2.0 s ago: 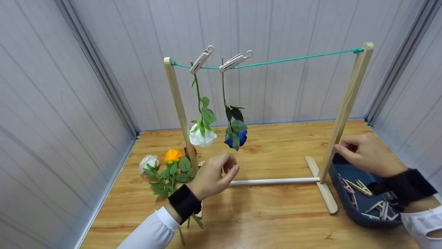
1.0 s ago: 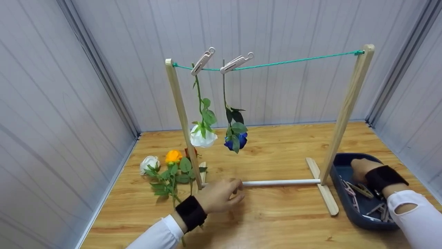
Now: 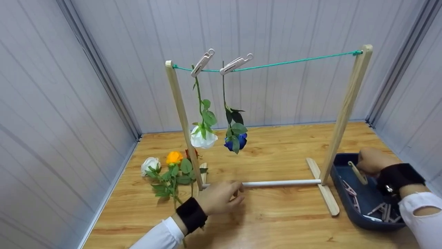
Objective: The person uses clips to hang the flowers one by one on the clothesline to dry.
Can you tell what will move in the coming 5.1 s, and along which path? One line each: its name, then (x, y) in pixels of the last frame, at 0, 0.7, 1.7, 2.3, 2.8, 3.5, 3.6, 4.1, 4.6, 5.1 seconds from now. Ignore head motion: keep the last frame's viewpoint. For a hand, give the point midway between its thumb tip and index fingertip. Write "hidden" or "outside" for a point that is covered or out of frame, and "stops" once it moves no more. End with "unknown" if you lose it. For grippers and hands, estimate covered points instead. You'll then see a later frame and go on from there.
red rose: (191, 172) (191, 172) (191, 172) (191, 172) (191, 172) (191, 172) (191, 172) (191, 173) (188, 170) (184, 162)
yellow clip: (358, 173) (333, 172) (275, 182) (268, 194) (265, 194) (269, 199) (269, 199) stops
left hand: (241, 194) (247, 180) (269, 183) (259, 195) (247, 192) (197, 193) (195, 194) (187, 195) (183, 188) (179, 174)
right hand: (361, 168) (326, 163) (275, 176) (265, 197) (271, 199) (273, 202) (274, 203) stops

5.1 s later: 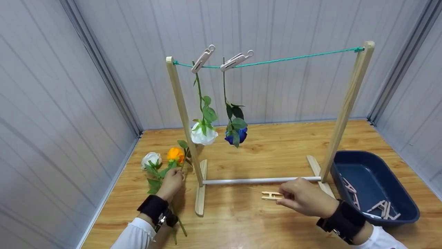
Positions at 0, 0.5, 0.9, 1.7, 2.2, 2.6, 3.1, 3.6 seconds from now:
red rose: (184, 158) (174, 143) (175, 148) (177, 158) (168, 161) (165, 165) (183, 174) (211, 177)
yellow clip: (272, 196) (272, 197) (272, 197) (272, 197) (273, 198) (273, 199) (273, 187) (274, 161)
left hand: (179, 170) (171, 165) (174, 163) (167, 149) (158, 147) (156, 137) (176, 148) (210, 147)
right hand: (277, 200) (277, 200) (276, 201) (277, 201) (277, 203) (277, 203) (279, 192) (281, 165)

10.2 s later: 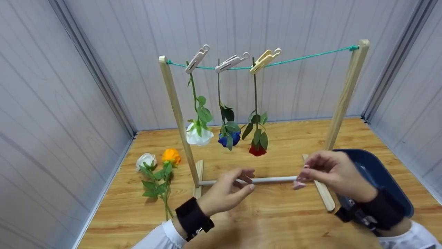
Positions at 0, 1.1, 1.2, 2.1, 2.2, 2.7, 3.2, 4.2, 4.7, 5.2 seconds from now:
orange rose: (167, 183) (167, 183) (167, 183) (167, 183) (167, 183) (167, 183) (167, 183) (164, 188) (163, 173) (157, 153)
pink clip: (301, 179) (266, 190) (265, 191) (261, 199) (261, 199) (264, 200) stops
left hand: (254, 178) (258, 192) (258, 193) (256, 199) (256, 199) (228, 189) (186, 178) (161, 203) (158, 182) (153, 168)
right hand: (302, 170) (267, 185) (265, 189) (264, 202) (264, 202) (267, 204) (271, 205) stops

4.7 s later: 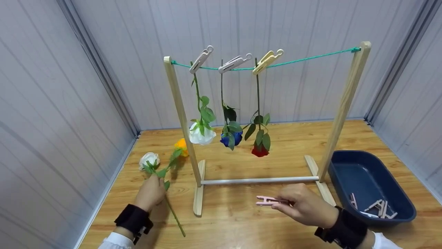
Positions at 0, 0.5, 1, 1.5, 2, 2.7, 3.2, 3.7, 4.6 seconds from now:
orange rose: (166, 170) (160, 150) (160, 138) (166, 140) (165, 169) (174, 163) (167, 157) (193, 164) (233, 181)
pink clip: (269, 201) (268, 201) (269, 200) (270, 199) (270, 199) (270, 198) (270, 197) (275, 178) (262, 145)
left hand: (161, 181) (156, 167) (157, 157) (170, 157) (170, 153) (160, 144) (165, 140) (195, 153) (245, 163)
right hand: (273, 205) (272, 204) (272, 204) (273, 203) (272, 203) (273, 202) (273, 200) (276, 183) (265, 149)

